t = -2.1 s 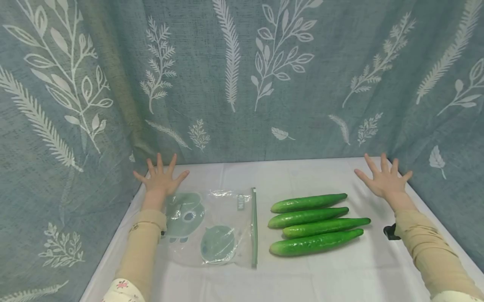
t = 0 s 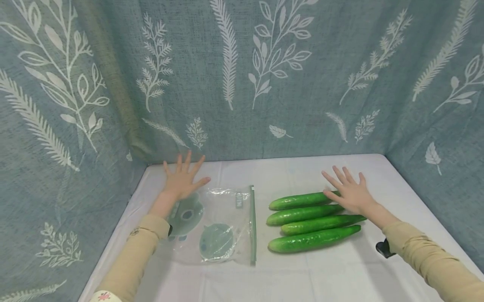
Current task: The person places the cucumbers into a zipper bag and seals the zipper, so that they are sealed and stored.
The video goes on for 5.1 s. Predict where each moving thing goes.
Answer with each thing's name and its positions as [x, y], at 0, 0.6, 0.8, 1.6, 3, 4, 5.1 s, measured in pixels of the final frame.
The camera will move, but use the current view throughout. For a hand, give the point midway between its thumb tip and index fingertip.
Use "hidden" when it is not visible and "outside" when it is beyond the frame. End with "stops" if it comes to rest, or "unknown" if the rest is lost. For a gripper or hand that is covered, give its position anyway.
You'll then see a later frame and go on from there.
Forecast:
left hand: [199, 166] [216, 175] [221, 178] [237, 192] [243, 221] [243, 222] [234, 210]
right hand: [312, 181] [296, 192] [290, 196] [268, 213] [249, 235] [246, 239] unknown

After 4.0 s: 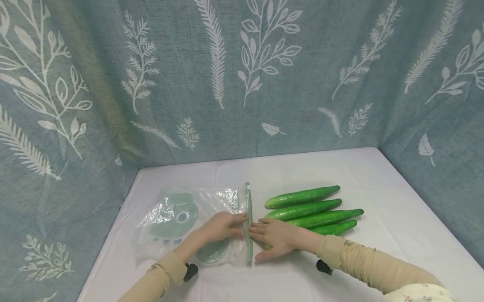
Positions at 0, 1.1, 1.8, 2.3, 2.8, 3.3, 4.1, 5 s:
left hand: [238, 223] [228, 211] [222, 205] stops

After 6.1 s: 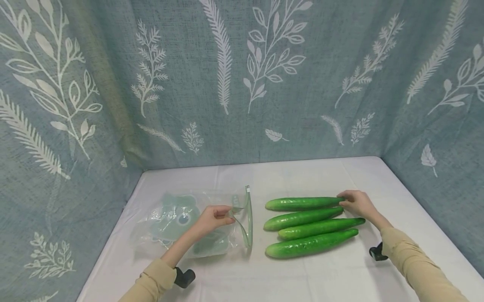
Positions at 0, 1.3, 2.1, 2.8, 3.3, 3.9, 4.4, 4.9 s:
green cucumber: [304, 203] [303, 202] [299, 202] [295, 202] [288, 209] [280, 215] [269, 222] [260, 224]
right hand: [326, 199] [328, 195] [327, 195] [324, 196] [315, 201] [304, 204] [293, 208] [286, 211]

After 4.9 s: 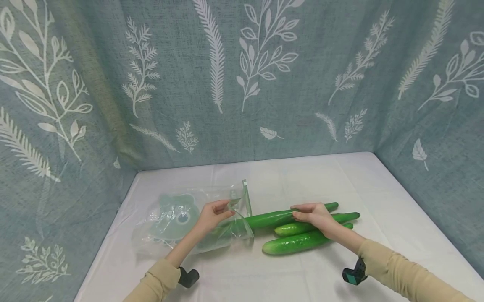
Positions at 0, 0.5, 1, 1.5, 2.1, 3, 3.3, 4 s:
green cucumber: [256, 222] [245, 228] [233, 230] [225, 233] [213, 239] stops
right hand: [281, 208] [272, 216] [257, 222] [248, 225] [242, 230] [242, 228] [243, 227] [252, 225]

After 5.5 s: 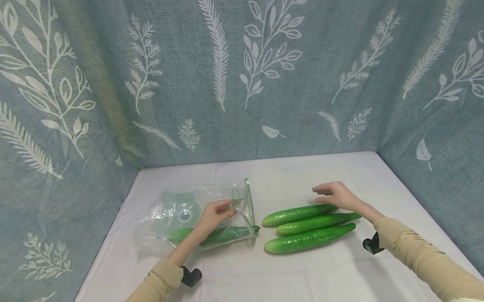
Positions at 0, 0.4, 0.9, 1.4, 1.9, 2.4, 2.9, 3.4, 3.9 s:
right hand: [302, 194] [313, 195] [321, 202] [322, 205] [323, 205] [324, 205] [325, 204] [326, 202] [326, 199]

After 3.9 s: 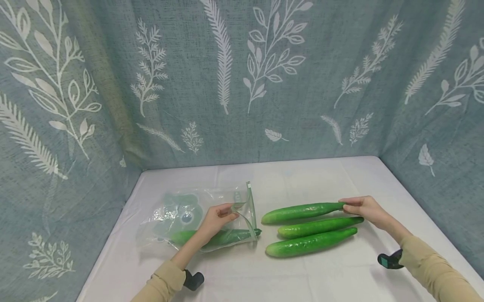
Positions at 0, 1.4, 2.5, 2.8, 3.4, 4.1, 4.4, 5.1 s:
green cucumber: [302, 211] [292, 206] [273, 215] [267, 216] [254, 220] [245, 222] [238, 223] [228, 224]
right hand: [328, 202] [320, 199] [300, 202] [295, 203] [283, 209] [273, 215] [266, 217] [255, 221]

